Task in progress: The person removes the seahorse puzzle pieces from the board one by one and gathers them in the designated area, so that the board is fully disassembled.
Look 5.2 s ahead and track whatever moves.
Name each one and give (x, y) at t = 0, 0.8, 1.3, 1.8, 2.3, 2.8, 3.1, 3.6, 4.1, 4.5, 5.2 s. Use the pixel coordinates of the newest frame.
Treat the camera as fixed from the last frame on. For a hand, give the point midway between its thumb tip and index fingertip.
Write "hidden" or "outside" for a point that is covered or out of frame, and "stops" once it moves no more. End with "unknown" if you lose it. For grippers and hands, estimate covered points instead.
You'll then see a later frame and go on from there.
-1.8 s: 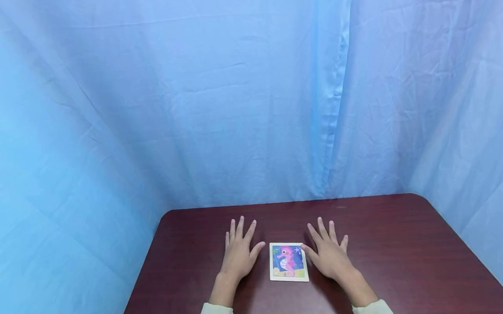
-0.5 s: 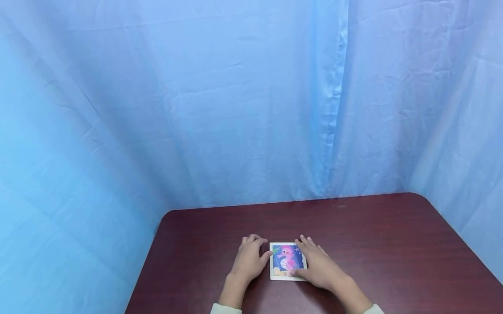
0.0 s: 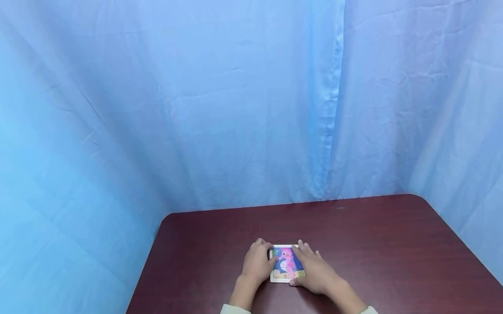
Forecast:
blue-green corner puzzle piece: (277, 252) (277, 252) (276, 252) (276, 252) (275, 248) (262, 247) (251, 248) (238, 251) (229, 251) stops
left hand: (279, 251) (281, 252) (281, 251) (281, 250) (277, 245) (265, 245) (255, 245) (241, 246) (232, 247) (231, 248) (232, 244)

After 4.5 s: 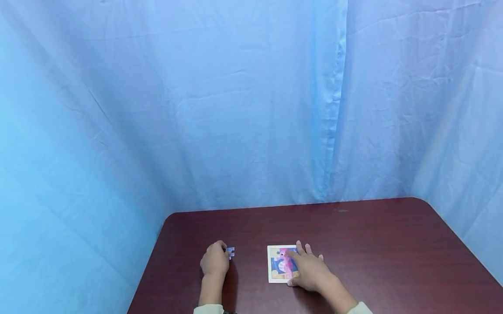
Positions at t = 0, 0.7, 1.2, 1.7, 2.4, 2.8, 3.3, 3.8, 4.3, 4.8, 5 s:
pink seahorse head puzzle piece: (284, 252) (284, 252) (284, 252) (284, 252) (285, 252) (285, 252) (283, 246) (277, 246) (262, 246) (248, 249) (242, 249)
left hand: (233, 248) (233, 244) (266, 250) (279, 254) (284, 253) (282, 252) (281, 248) (275, 245) (262, 244) (248, 245) (242, 245)

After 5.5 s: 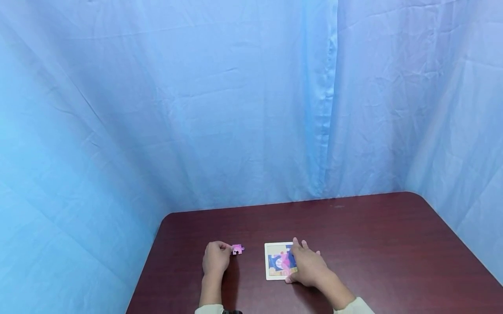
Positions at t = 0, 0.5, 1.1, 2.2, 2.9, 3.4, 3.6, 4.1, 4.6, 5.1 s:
left hand: (235, 247) (233, 244) (249, 239) (276, 255) stops

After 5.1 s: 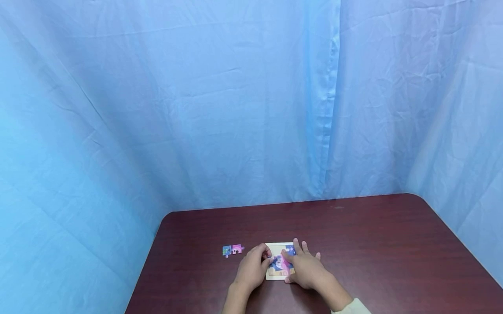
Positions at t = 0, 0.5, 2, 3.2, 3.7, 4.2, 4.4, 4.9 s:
blue and white edge puzzle piece: (275, 260) (275, 258) (266, 253) (246, 252) (233, 262) (228, 262) stops
left hand: (275, 257) (276, 257) (274, 253) (251, 256) (235, 262) (227, 263) stops

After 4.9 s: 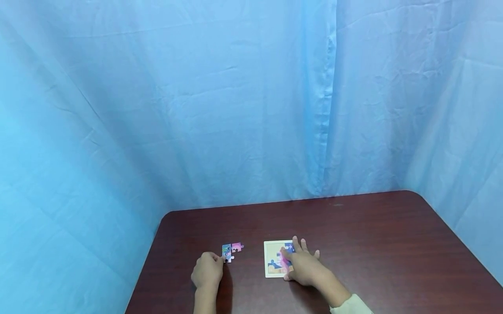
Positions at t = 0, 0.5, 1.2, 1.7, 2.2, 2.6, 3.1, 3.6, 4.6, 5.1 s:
blue and yellow corner puzzle piece: (272, 269) (272, 269) (272, 269) (272, 269) (272, 269) (274, 267) (274, 267) (274, 267) (270, 265) (258, 267)
left hand: (226, 259) (225, 259) (238, 253) (261, 258) (275, 261) (276, 265) (276, 266) (275, 266) (273, 263) (261, 264)

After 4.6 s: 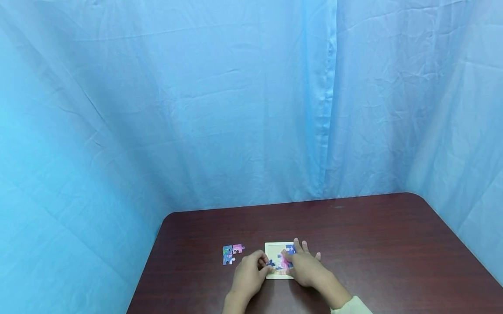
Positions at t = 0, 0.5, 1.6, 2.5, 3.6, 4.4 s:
blue and yellow corner puzzle piece: (271, 266) (259, 268) (230, 271) stops
left hand: (274, 265) (262, 266) (233, 267) (232, 264) (275, 257) (283, 257)

